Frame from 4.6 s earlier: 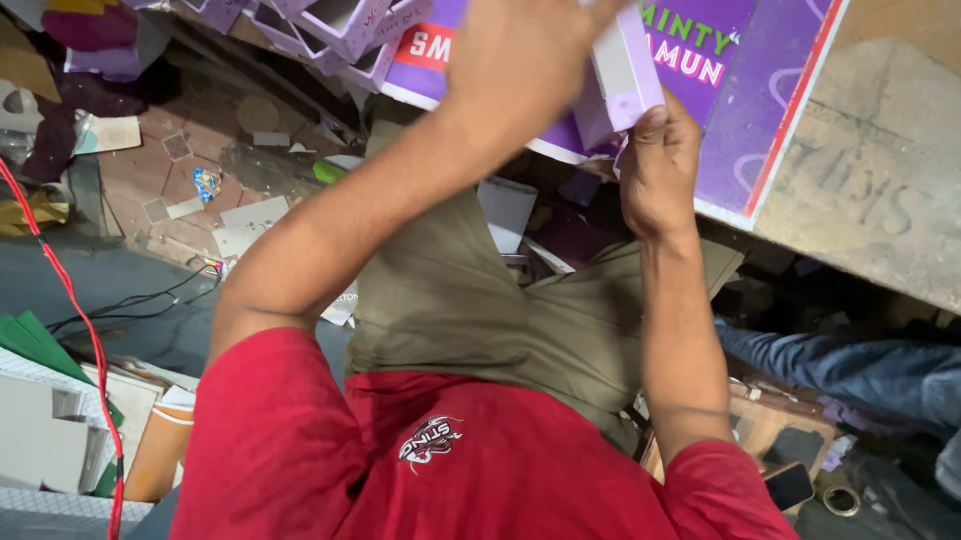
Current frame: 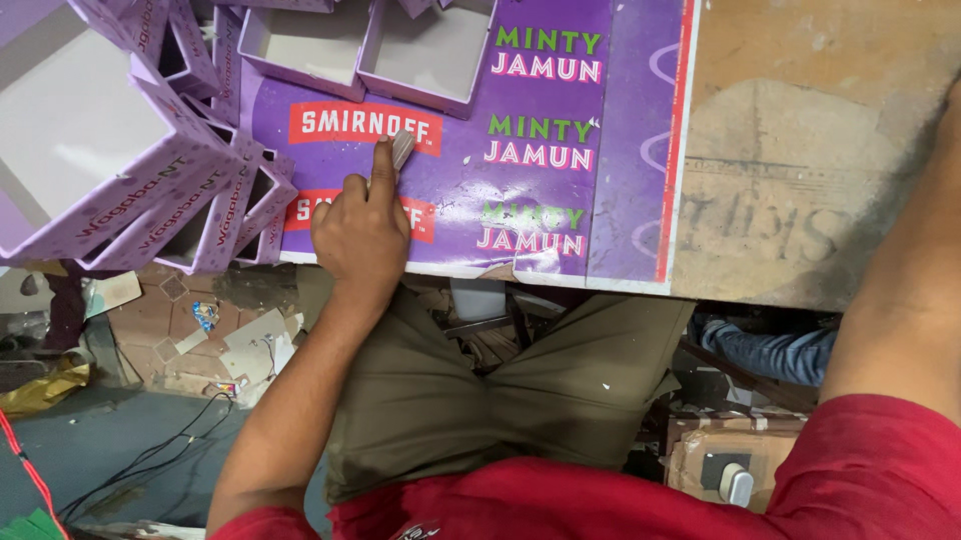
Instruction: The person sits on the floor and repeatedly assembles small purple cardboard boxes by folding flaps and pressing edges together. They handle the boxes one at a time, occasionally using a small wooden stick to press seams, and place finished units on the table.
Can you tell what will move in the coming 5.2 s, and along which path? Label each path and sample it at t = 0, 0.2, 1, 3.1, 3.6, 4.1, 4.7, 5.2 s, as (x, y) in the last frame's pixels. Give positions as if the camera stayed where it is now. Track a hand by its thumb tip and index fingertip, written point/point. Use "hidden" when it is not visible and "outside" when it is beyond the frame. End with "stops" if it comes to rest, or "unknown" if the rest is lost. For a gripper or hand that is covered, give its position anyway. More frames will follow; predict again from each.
small purple cardboard box: hidden hidden hidden (798, 75) (698, 76) (533, 171) (448, 173) (448, 169)
small flat wooden stick: (401, 150) (397, 150) (396, 141) hidden hidden (477, 191) (425, 196) (409, 172)
left hand: (386, 190)/(380, 140) (385, 188)/(377, 139) (387, 174)/(378, 129) outside (616, 2)/(607, 5) (447, 232)/(459, 193) (419, 235)/(421, 184) (395, 211)/(399, 165)

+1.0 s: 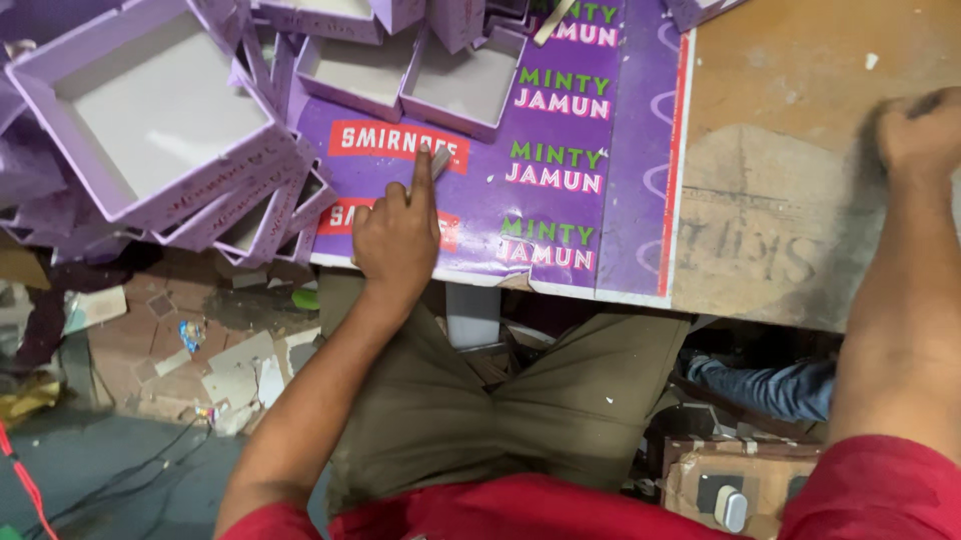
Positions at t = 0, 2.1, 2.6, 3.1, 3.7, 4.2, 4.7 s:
small purple cardboard box: hidden (788, 125) (702, 122) (568, 192) (488, 191) stops
small flat wooden stick: (438, 162) hidden hidden (515, 208) (460, 214) (445, 191) (445, 188)
left hand: (426, 192)/(425, 150) (610, 34)/(599, 47) (638, 55)/(630, 57) (483, 245)/(499, 209) (450, 250)/(457, 203) (428, 227)/(438, 184) (432, 220)/(439, 174)
right hand: (882, 104)/(913, 98) (718, 93)/(740, 102) (773, 99)/(775, 71) (625, 208)/(609, 160) (494, 229)/(512, 183) (494, 237)/(511, 184) (492, 228)/(509, 180)

